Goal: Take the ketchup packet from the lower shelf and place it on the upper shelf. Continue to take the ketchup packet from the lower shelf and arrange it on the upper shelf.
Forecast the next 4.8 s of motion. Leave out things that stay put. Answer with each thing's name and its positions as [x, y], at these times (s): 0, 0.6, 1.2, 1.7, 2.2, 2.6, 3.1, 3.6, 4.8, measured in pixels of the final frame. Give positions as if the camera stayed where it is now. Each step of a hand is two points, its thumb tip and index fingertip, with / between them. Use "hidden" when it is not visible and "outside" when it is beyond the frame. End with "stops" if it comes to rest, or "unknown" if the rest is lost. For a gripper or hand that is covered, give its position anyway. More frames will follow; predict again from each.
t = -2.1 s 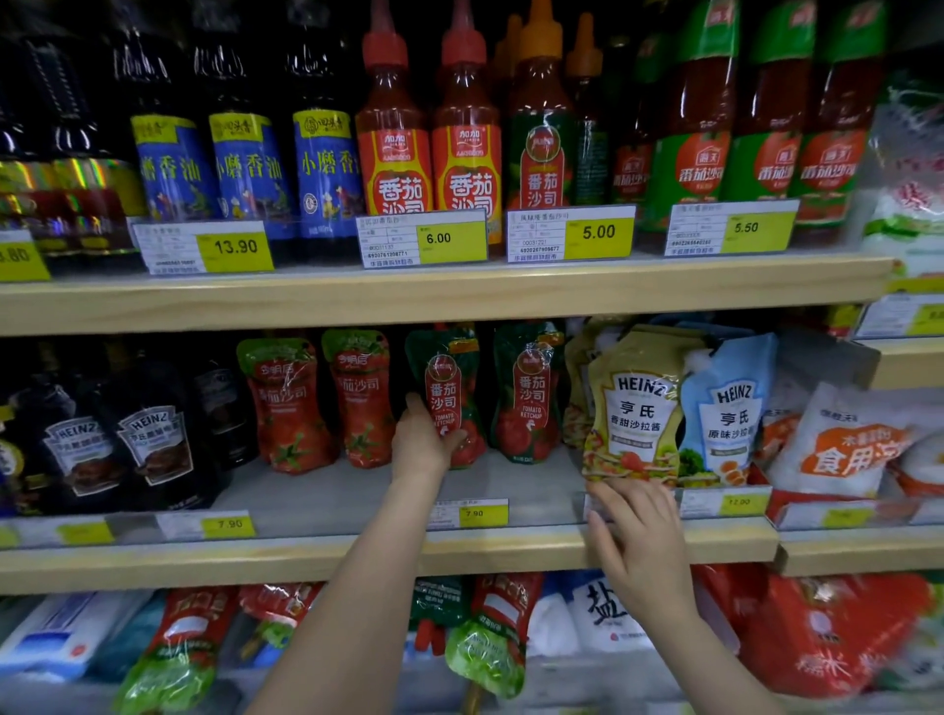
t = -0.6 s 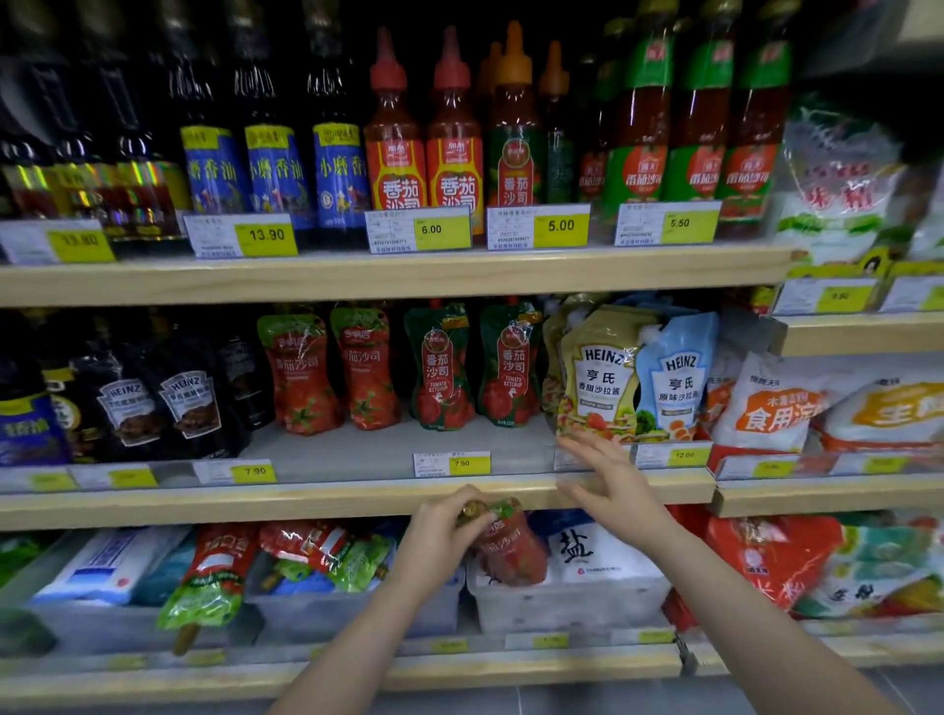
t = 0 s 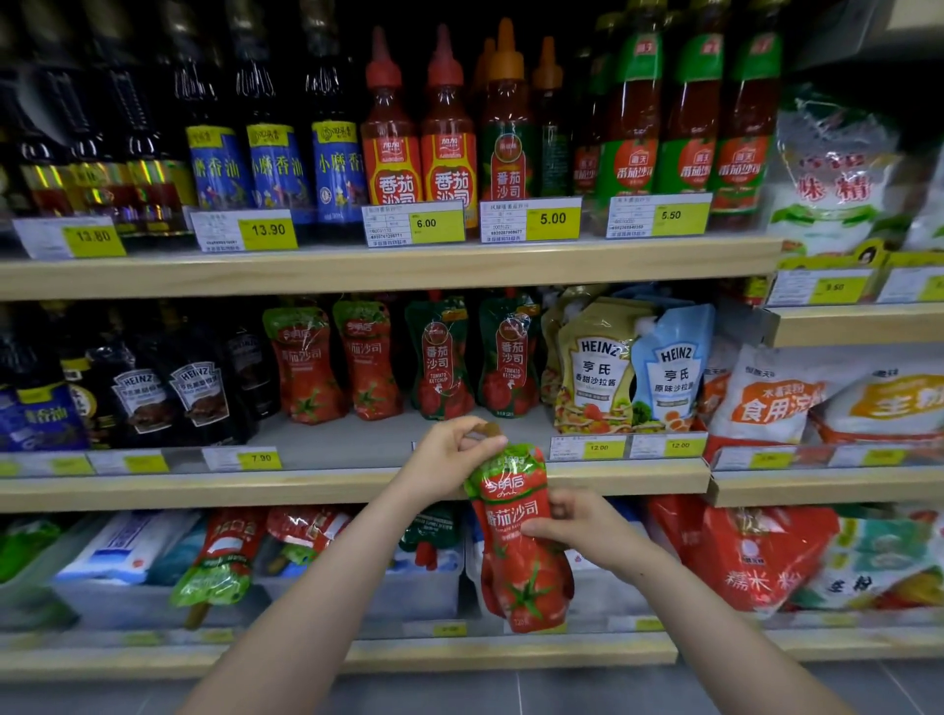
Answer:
red ketchup pouch with light green top: [519, 537] [422, 456] [263, 422] [228, 372] [297, 372] [287, 373] [308, 355] [283, 349] [283, 349]
red ketchup pouch with light green top: [223, 556] [223, 556] [223, 556] [223, 556] [223, 556] [223, 556] [223, 556] [223, 556] [184, 527]
left hand: [505, 439]/[506, 437] [436, 513]/[434, 488] [292, 468]/[279, 442] [280, 473]/[267, 455] [288, 472]/[269, 454] [285, 469]/[272, 452] [289, 469]/[277, 451] [287, 471]/[273, 452] [114, 606]/[174, 537]
right hand: [519, 523]/[512, 507] [416, 479]/[438, 430] [335, 442]/[355, 405] [310, 392]/[335, 357] [347, 398]/[375, 373] [343, 406]/[392, 384] [369, 388]/[399, 377] [360, 410]/[392, 384] [395, 471]/[401, 442]

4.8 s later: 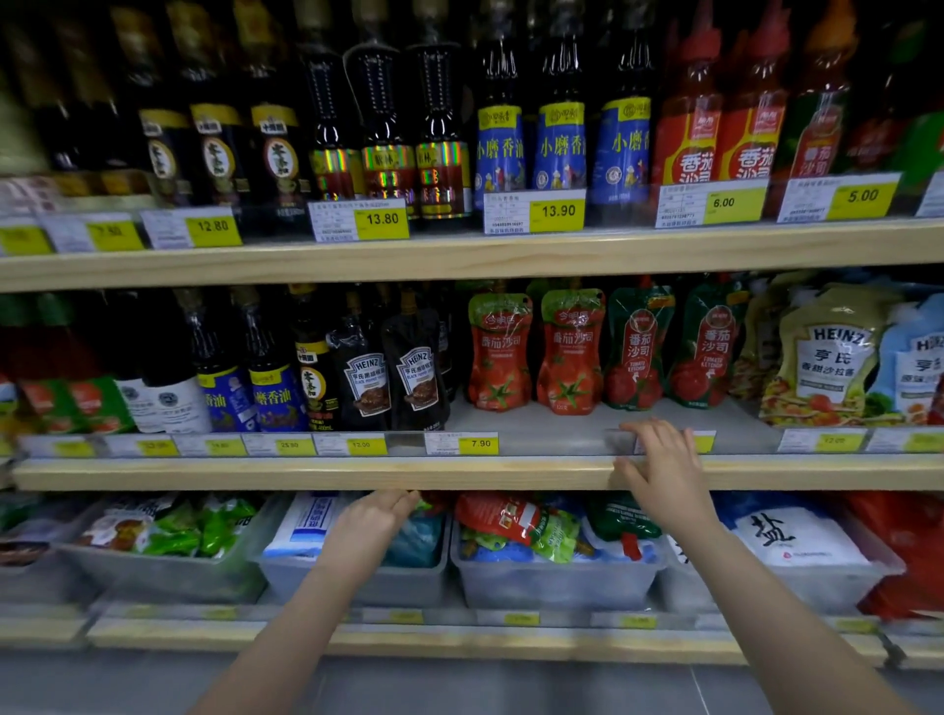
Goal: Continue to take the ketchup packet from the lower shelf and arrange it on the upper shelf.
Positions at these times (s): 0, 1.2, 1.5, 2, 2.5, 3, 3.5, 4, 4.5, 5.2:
red ketchup pouch with light green top: [398, 509] [538, 420] [541, 367] [507, 373] [509, 367] [503, 349] stops
left hand: [361, 583]/[403, 519] [545, 335]/[534, 327] [495, 380]/[498, 357] [482, 410]/[485, 384] [532, 396]/[471, 355] [521, 374]/[471, 352] [518, 373]/[472, 351] [540, 420]/[509, 373] [461, 631]/[452, 555] [474, 619]/[449, 533]
right hand: [622, 459]/[622, 430] [529, 459]/[540, 399] [517, 402]/[536, 358] [495, 407]/[512, 373] [614, 421]/[623, 410] [623, 420]/[615, 425] [624, 422]/[615, 427] [623, 430]/[617, 421] [547, 569]/[551, 525] [520, 533]/[527, 504]

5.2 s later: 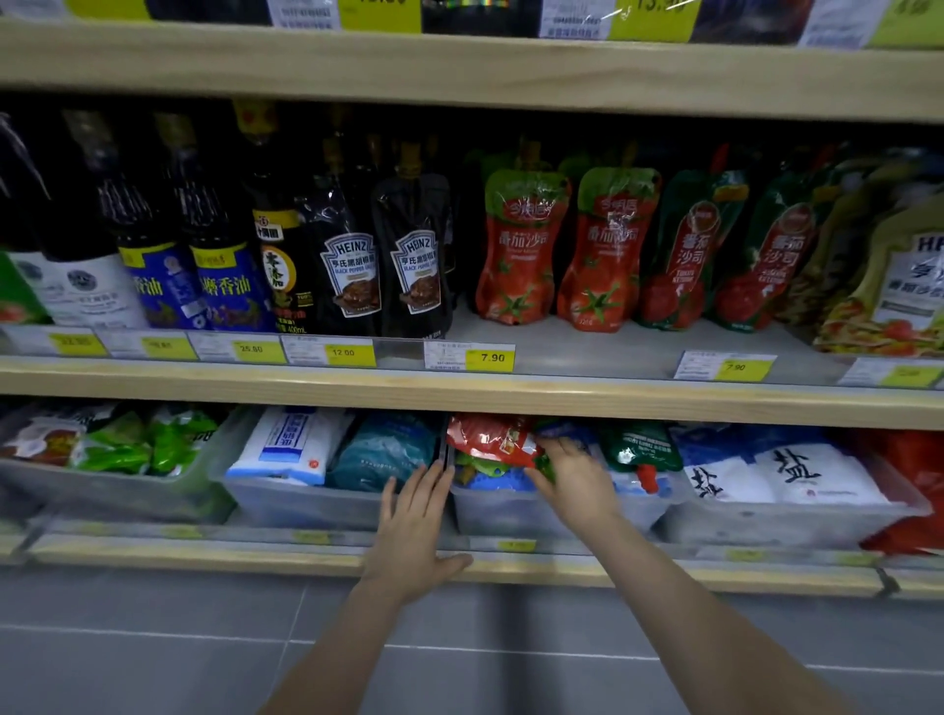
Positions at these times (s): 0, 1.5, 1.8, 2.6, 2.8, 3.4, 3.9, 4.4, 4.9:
red ketchup pouch with light green top: [501, 442] [543, 467] [550, 368] [522, 284] [529, 278] stops
left hand: [473, 550]/[447, 459] [551, 526]/[528, 456] [570, 427]/[550, 368] [536, 331]/[505, 280] [542, 340]/[496, 271] [426, 583]/[407, 498] [433, 573]/[411, 490] [430, 585]/[408, 495] [456, 569]/[435, 469]
right hand: [527, 462]/[535, 431] [573, 384]/[570, 417] [666, 343]/[655, 333] [652, 373]/[647, 340] [651, 380]/[650, 342] [497, 489]/[490, 458] [504, 475]/[508, 466] [538, 515]/[522, 503] [537, 514]/[530, 491]

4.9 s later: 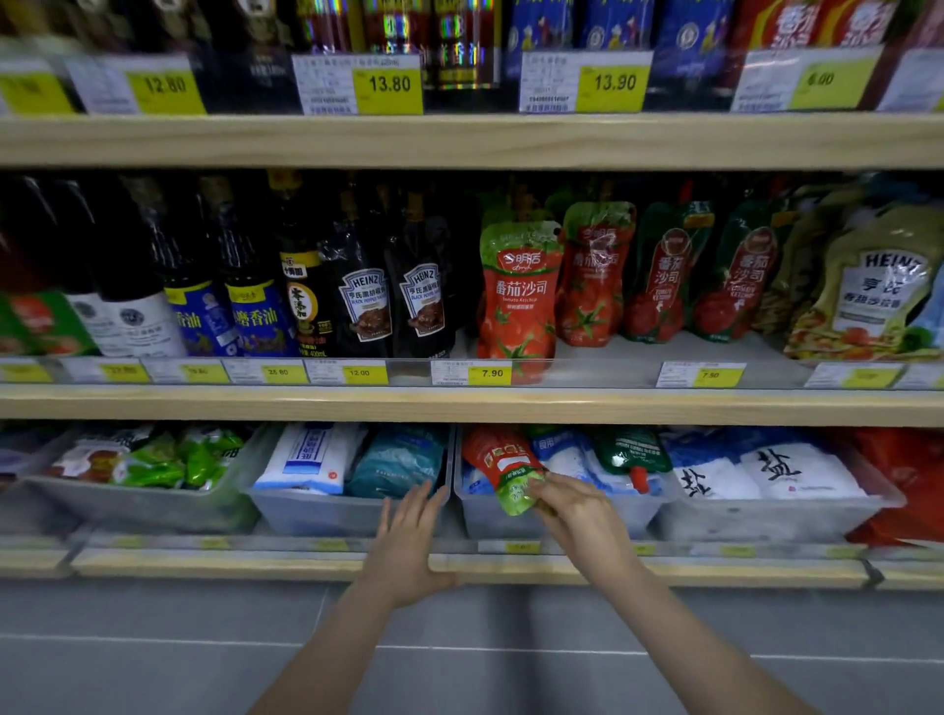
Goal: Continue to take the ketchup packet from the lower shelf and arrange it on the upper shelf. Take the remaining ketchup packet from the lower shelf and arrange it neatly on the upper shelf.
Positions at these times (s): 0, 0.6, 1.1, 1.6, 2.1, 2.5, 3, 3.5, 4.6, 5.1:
red ketchup pouch with light green top: [503, 466] [534, 484] [541, 474] [564, 427] [632, 285] [615, 303] stops
left hand: [465, 567]/[443, 476] [539, 532]/[534, 490] [541, 525]/[536, 486] [561, 494]/[554, 455] [522, 397]/[473, 355] [520, 396]/[471, 359] [522, 396]/[471, 359] [654, 416]/[647, 357] [735, 422]/[732, 338] [640, 465]/[610, 388]
right hand: [536, 512]/[529, 492] [538, 399]/[541, 385] [579, 402]/[555, 413] [551, 464]/[559, 428] [608, 328]/[624, 293] [602, 339]/[613, 306] [601, 338]/[605, 305] [742, 375]/[744, 344] [826, 404]/[805, 356] [796, 425]/[785, 387]

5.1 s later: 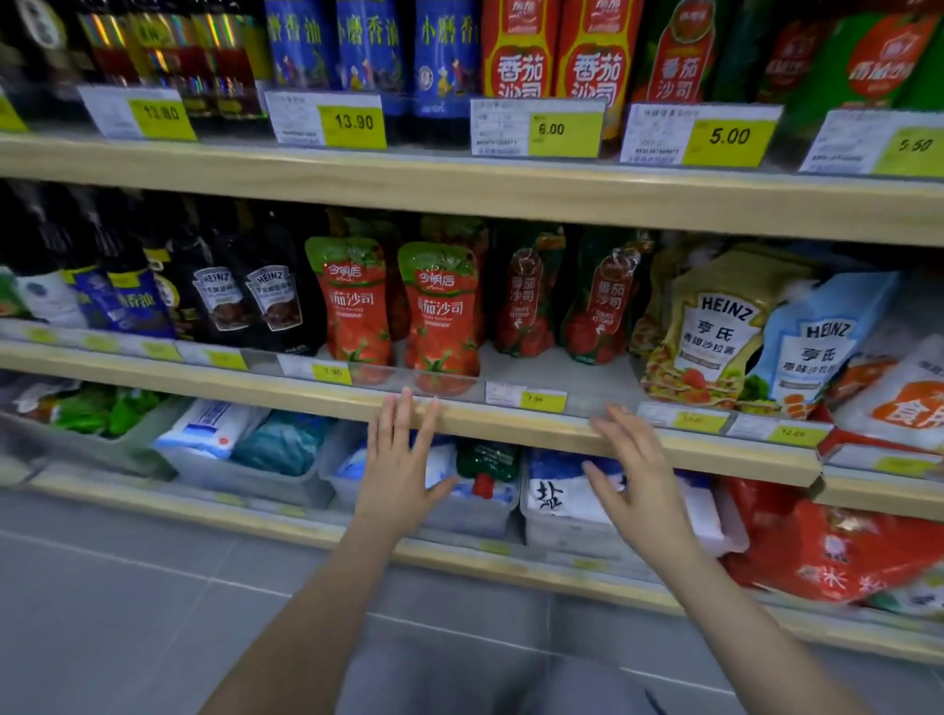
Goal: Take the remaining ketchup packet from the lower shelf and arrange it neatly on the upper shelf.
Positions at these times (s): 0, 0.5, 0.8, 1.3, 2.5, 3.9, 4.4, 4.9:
dark green ketchup pouch with red cap: [487, 460] [486, 460] [503, 467] [521, 478] [571, 496] [528, 321] stops
left hand: [458, 474]/[434, 399] [446, 482]/[432, 402] [445, 482]/[430, 400] [447, 492]/[432, 405] [556, 546]/[555, 502] [460, 462]/[428, 364] [466, 490]/[455, 407] [501, 482]/[498, 454]
right hand: [585, 460]/[587, 421] [472, 478]/[501, 481] [496, 496]/[509, 506] [525, 521]/[538, 527] [588, 469]/[614, 439] [508, 345]/[522, 327] [600, 409]/[617, 376] [613, 422]/[620, 387]

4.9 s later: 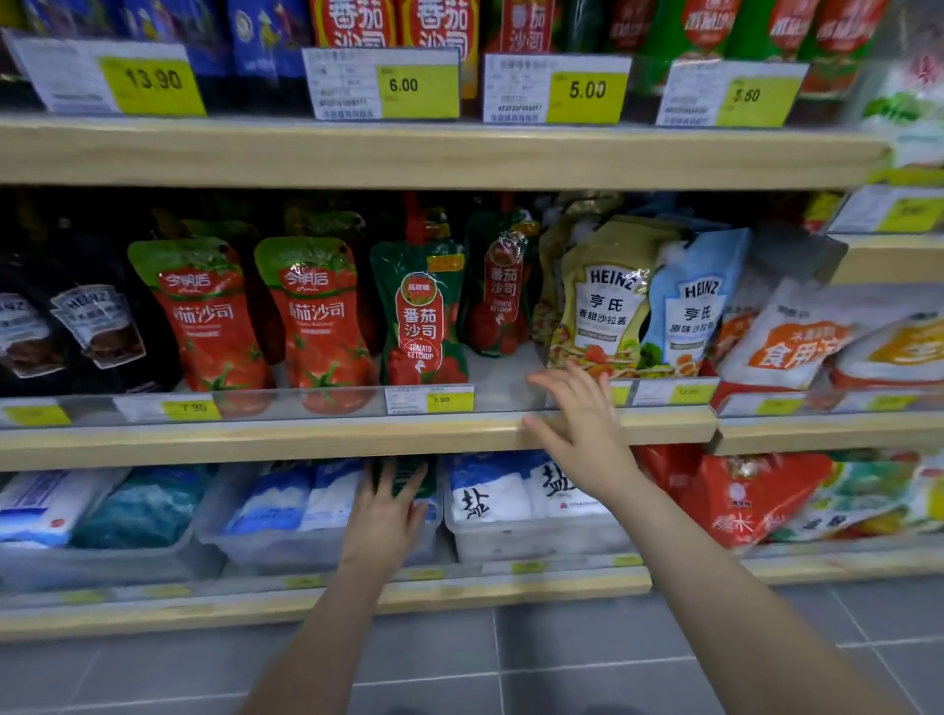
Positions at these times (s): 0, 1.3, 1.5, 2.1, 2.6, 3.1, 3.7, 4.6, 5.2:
dark green ketchup pouch with red cap: [406, 478] [401, 517] [394, 518] [424, 517] [466, 510] [535, 388] [516, 322] stops
left hand: [423, 499]/[415, 469] [396, 580]/[393, 525] [388, 578]/[375, 519] [447, 592]/[434, 543] [486, 581]/[473, 536] [429, 437]/[392, 374] [429, 461]/[392, 373] [455, 350]/[385, 325] [456, 350]/[387, 322]
right hand: [526, 409]/[528, 372] [435, 590]/[426, 510] [426, 554]/[389, 502] [433, 445]/[434, 479] [487, 419]/[473, 441] [518, 412]/[530, 380] [498, 340]/[518, 309] [504, 358]/[518, 330] [497, 357]/[517, 323]

